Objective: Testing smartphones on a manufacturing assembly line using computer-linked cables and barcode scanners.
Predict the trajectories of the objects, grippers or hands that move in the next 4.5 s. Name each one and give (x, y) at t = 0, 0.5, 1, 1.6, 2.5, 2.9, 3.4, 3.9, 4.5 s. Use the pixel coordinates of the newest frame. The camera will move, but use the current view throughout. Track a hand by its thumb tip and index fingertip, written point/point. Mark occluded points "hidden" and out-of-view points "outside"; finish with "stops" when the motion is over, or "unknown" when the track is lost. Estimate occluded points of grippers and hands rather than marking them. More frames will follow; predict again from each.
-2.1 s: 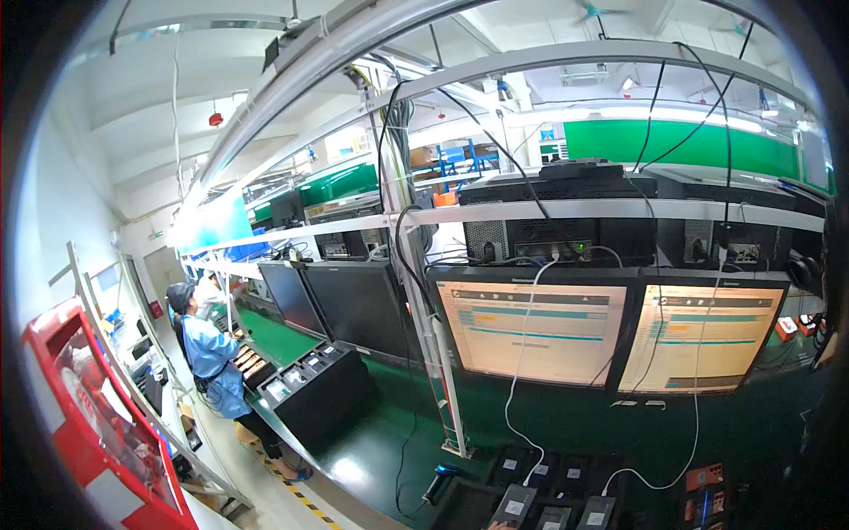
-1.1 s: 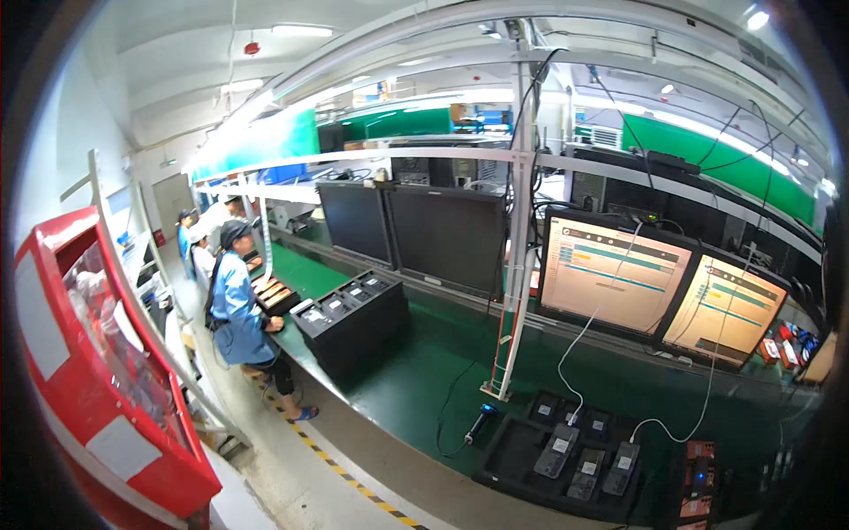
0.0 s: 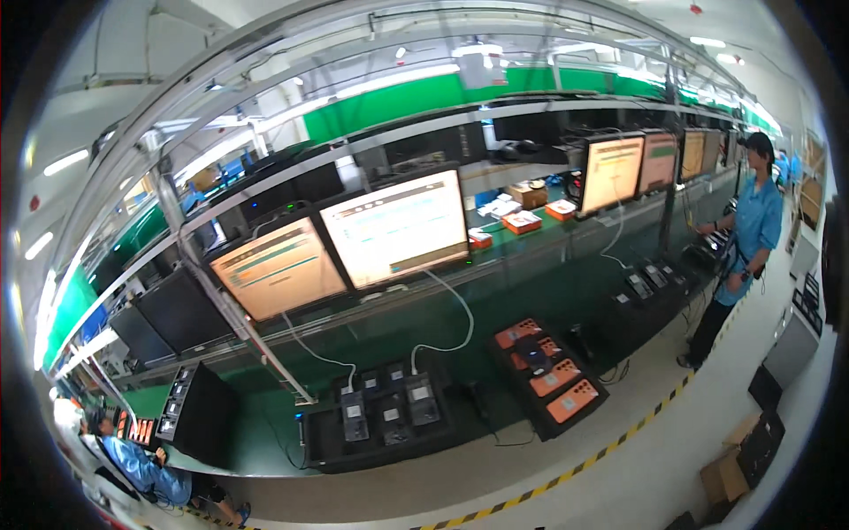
grey smartphone with label: (638, 285) (638, 285) (638, 285) (638, 285) (630, 301) (622, 311) (624, 314) (622, 321) (587, 275)
grey smartphone with label: (655, 277) (655, 277) (655, 277) (655, 277) (655, 277) (647, 288) (647, 295) (607, 259) (607, 259)
white USB cable: (616, 236) (616, 236) (616, 236) (616, 236) (616, 236) (616, 236) (616, 236) (600, 225) (614, 227)
left hand: (473, 517)/(473, 517) (580, 480)/(578, 481) (670, 393)/(668, 390) (689, 333)/(685, 339) (627, 295)/(614, 290) (626, 301)/(609, 300) (628, 298)/(611, 298) (621, 288)/(611, 292) (629, 303)/(623, 299)
right hand: outside (626, 507)/(621, 508) (673, 449)/(668, 453) (712, 348)/(710, 347) (636, 276)/(637, 267) (633, 283)/(635, 282) (633, 274)/(630, 275) (664, 272)/(660, 277) (686, 283)/(687, 283)

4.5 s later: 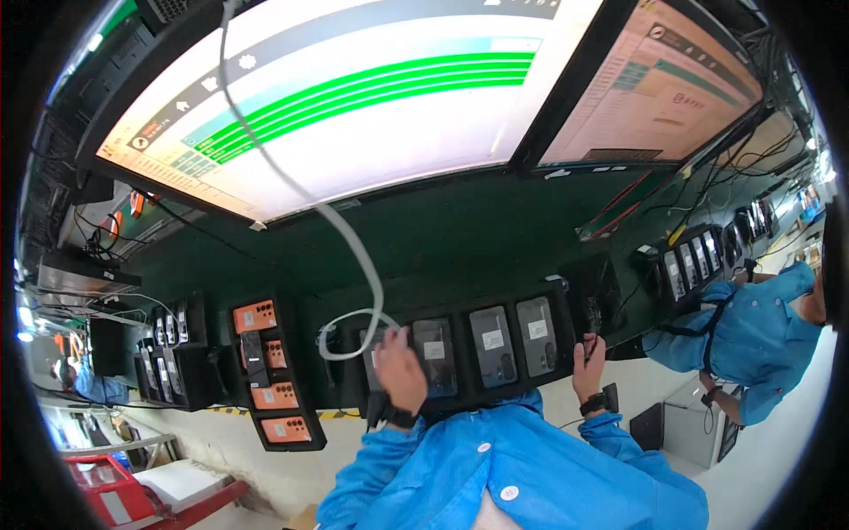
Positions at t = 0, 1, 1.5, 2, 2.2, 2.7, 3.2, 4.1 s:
black foam tray of phones: (467, 352) (478, 265) (482, 216) stops
black barcode scanner: (593, 313) (578, 303) (571, 298) (558, 351) (557, 348) (555, 311) (565, 313) (588, 315)
white USB cable: (361, 258) (246, 229) (320, 275) (437, 256) (445, 245) (418, 253) (428, 256) (380, 272)
left hand: (411, 352)/(407, 338) (353, 288)/(351, 285) (423, 356)/(423, 357) (511, 357)/(508, 343) (522, 348)/(514, 333) (529, 326)/(512, 316) (535, 339)/(522, 331) (481, 338)/(483, 340)
right hand: (579, 345)/(586, 339) (542, 250)/(554, 241) (563, 306)/(569, 300) (558, 367)/(567, 361) (558, 364)/(568, 358) (552, 319)/(561, 320) (557, 312)/(558, 311) (527, 281)/(529, 272)

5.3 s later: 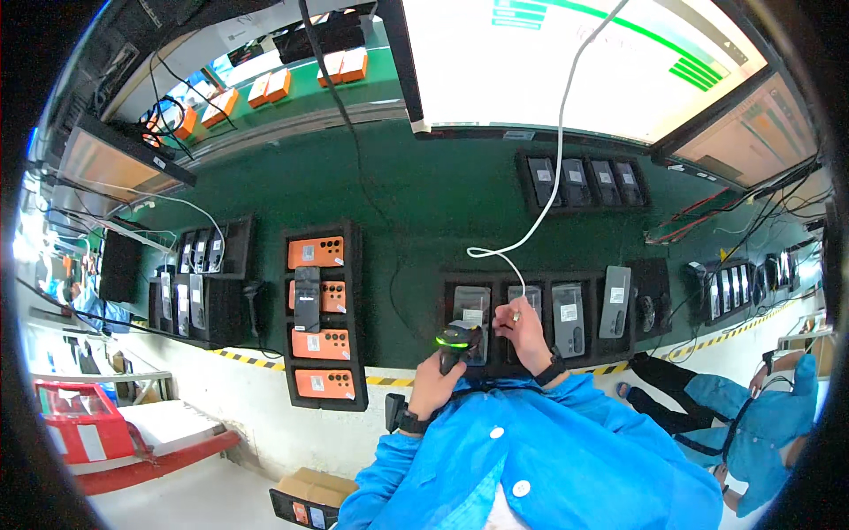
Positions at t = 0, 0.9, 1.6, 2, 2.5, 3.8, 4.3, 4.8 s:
grey smartphone with label: (471, 322) (474, 320) (483, 333) (476, 341) (467, 302) hidden hidden hidden
black barcode scanner: (455, 344) (408, 302) (408, 302) (408, 302) (408, 302) hidden hidden hidden
white USB cable: (550, 199) (581, 186) (566, 216) (546, 217) (541, 157) hidden hidden hidden
left hand: (463, 364)/(452, 359) (474, 321)/(454, 290) (480, 330)/(480, 315) (482, 338)/(482, 321) (484, 315)/(475, 295) (373, 459)/(372, 454) (311, 462)/(314, 460) (253, 427)/(257, 426)
right hand: (524, 297)/(510, 311) (533, 310)/(523, 308) (492, 308)/(488, 306) (491, 325)/(488, 319) (530, 342)/(528, 331) (396, 392)/(396, 384) (346, 364)/(352, 360) (242, 374)/(248, 372)

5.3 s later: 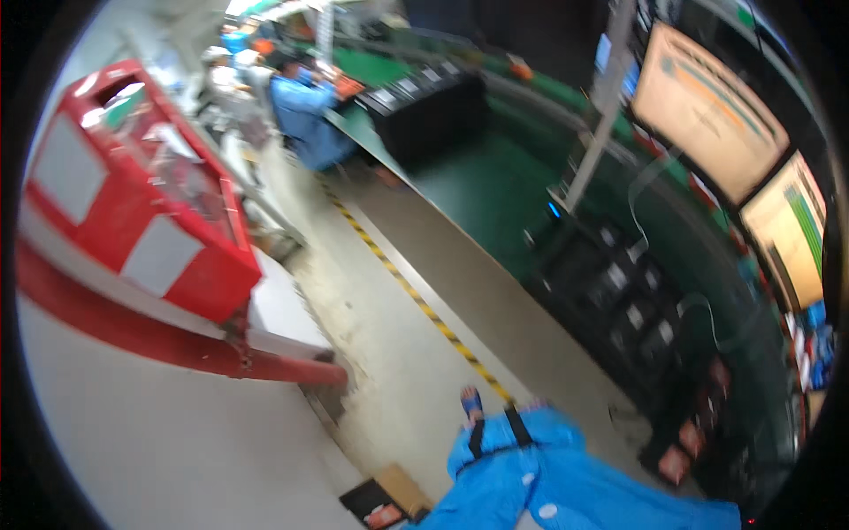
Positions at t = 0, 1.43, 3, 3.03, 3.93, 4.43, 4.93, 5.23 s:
black foam tray of phones: (643, 269) (643, 269) (643, 269) (643, 269) (643, 266) (656, 254) (687, 222) (687, 222)
grey smartphone with label: (659, 339) (659, 339) (687, 318) (690, 314) (685, 264) (696, 262) (716, 245) (716, 245)
white USB cable: (714, 338) (714, 338) (735, 352) (736, 353) (724, 329) stops
left hand: (416, 478)/(415, 479) (450, 355)/(445, 353) (615, 273)/(605, 267) stops
right hand: (565, 451)/(564, 451) (583, 449)/(582, 449) (669, 319)/(664, 328) (670, 320)/(666, 328) (679, 312)/(684, 321) (685, 305)/(688, 318) (657, 386)/(660, 394) (672, 375)/(675, 373)

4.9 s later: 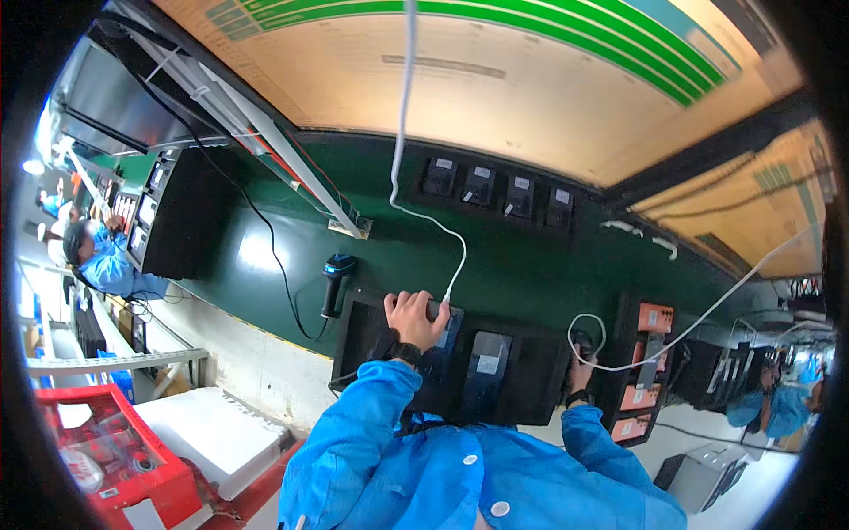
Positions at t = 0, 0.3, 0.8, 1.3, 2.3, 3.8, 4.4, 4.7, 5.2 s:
black foam slotted tray: (454, 362) (454, 362) (454, 362) (454, 362) (454, 362) (454, 362) (480, 361) (513, 365) (513, 365)
grey smartphone with label: (439, 342) (433, 339) (435, 350) (435, 350) (435, 350) (435, 360) (480, 376) stops
grey smartphone with label: (486, 372) (486, 372) (486, 372) (485, 368) (487, 393) (532, 377) stops
black barcode scanner: (582, 344) (589, 357) (525, 385) (570, 354) (574, 369) hidden hidden hidden hidden
white USB cable: (395, 179) (395, 179) (395, 179) (395, 179) (395, 179) (390, 218) (386, 264) (377, 211) (355, 228)
white USB cable: (657, 355) (657, 355) (657, 355) (653, 270) (581, 297) (598, 280) stops
left hand: (443, 302)/(428, 306) (440, 300)/(425, 304) (448, 313)/(432, 297) (489, 386)/(481, 351) (493, 385)/(495, 368) (428, 354)/(426, 332) (371, 346)/(358, 328) (390, 341)/(385, 322) (348, 314)/(348, 310)
right hand: (577, 343)/(587, 344) (579, 367)/(584, 357) (515, 400)/(527, 392) (580, 346)/(577, 351) (507, 371)/(508, 363) (461, 322)/(448, 327) (473, 376)/(460, 384) (442, 359)/(434, 367) (410, 345)/(396, 352)

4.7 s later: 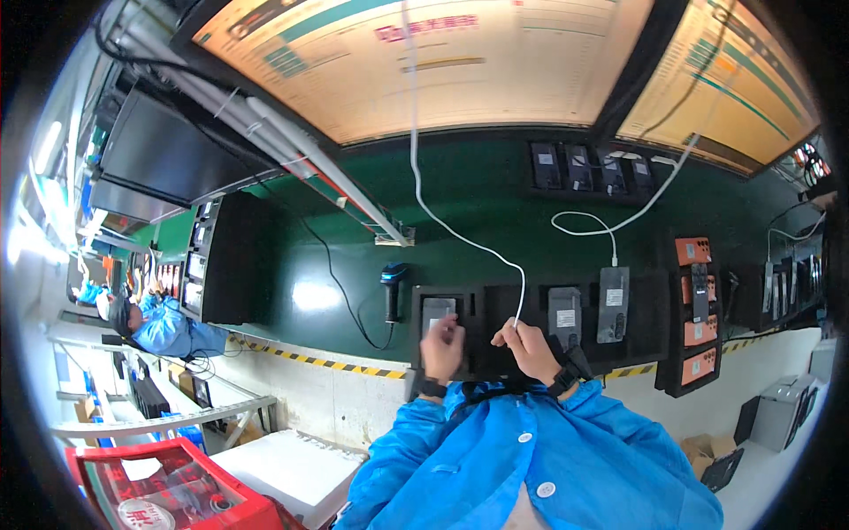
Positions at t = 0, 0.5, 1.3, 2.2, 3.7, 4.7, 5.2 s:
grey smartphone with label: (438, 322) (438, 322) (438, 322) (443, 336) (450, 303) (434, 312) (434, 312)
blue and black barcode scanner: (393, 286) (391, 297) (402, 339) (386, 286) (386, 286) (386, 286) hidden
white USB cable: (419, 196) (400, 221) (421, 192) (428, 164) (440, 181) stops
left hand: (455, 330)/(446, 315) (411, 317)/(409, 315) (412, 367)/(411, 352) (449, 337)/(447, 326) (460, 304)/(453, 287) (587, 415)/(591, 415) (666, 457)/(665, 459)
right hand: (506, 329)/(501, 340) (474, 324)/(463, 337) (460, 305)/(454, 311) (444, 321)/(445, 318) (503, 320)/(521, 293) (592, 432)/(592, 426) (657, 451)/(653, 446)

